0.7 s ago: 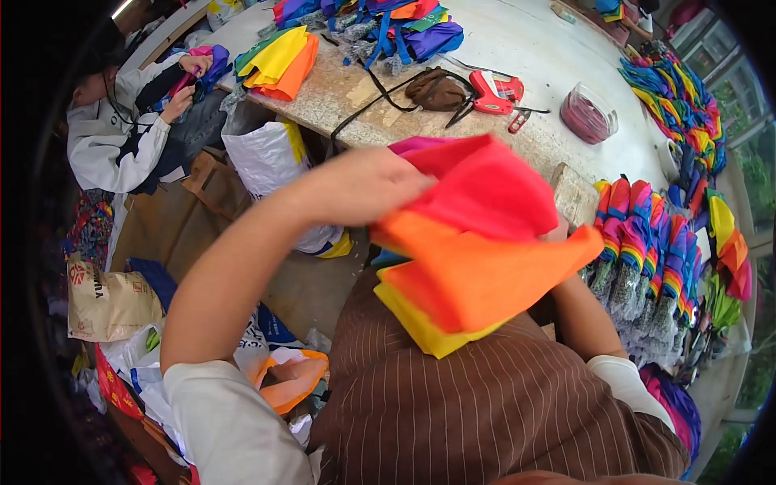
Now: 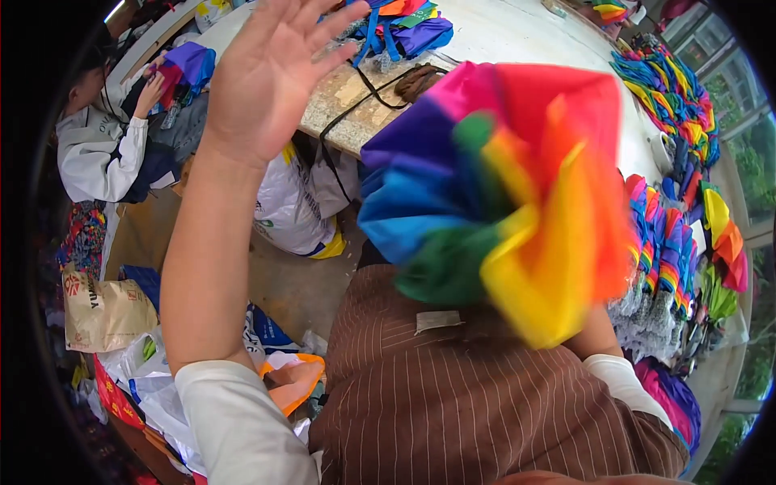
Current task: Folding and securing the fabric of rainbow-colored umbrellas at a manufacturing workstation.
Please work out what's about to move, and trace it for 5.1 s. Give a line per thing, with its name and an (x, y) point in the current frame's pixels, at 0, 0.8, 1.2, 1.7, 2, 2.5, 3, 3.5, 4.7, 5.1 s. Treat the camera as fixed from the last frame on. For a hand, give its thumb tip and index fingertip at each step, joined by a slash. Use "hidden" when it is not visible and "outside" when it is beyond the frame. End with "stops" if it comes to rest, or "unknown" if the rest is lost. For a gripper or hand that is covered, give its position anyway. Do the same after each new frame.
rainbow folding umbrella with green cap: (495, 194) (479, 225) (488, 215) (462, 169) (390, 143) (368, 174) (370, 186) (394, 249) (423, 311) (435, 310)
left hand: (240, 0)/outside (422, 204)/(425, 187) (407, 203)/(410, 191) (361, 202)/(386, 161) (327, 137)/(368, 119) (325, 130)/(349, 107) (366, 168)/(351, 143) (390, 267)/(373, 224) (413, 353)/(402, 319) (419, 360)/(416, 340)
right hand: (507, 203)/(490, 183) (484, 231)/(489, 198) (503, 239)/(501, 211) (460, 237)/(458, 220) (420, 248)/(420, 240) (426, 257)/(410, 265) (469, 207)/(469, 192) (469, 261)/(477, 243) (460, 345)/(461, 334) (455, 313)/(461, 294)

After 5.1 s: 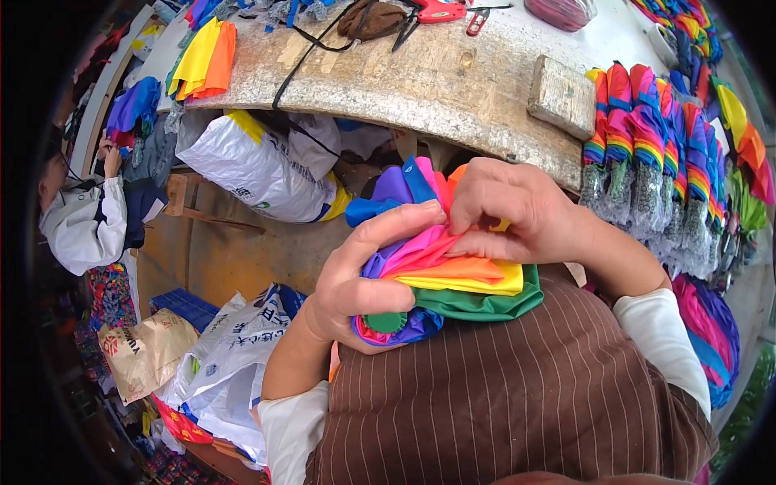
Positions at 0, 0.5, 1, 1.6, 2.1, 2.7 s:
rainbow folding umbrella with green cap: (430, 255) (434, 250) (430, 255) (437, 260) (438, 261) (410, 207)
left hand: (427, 321)/(410, 301) (423, 313)/(412, 285) (428, 320)/(420, 292) (432, 323)/(433, 300) (434, 323)/(436, 301) (390, 250)/(375, 191)
right hand: (458, 252)/(459, 226) (520, 285)/(537, 244) (468, 275)/(453, 267) (462, 232)/(436, 219) (468, 245)/(463, 232) (452, 136)/(441, 118)

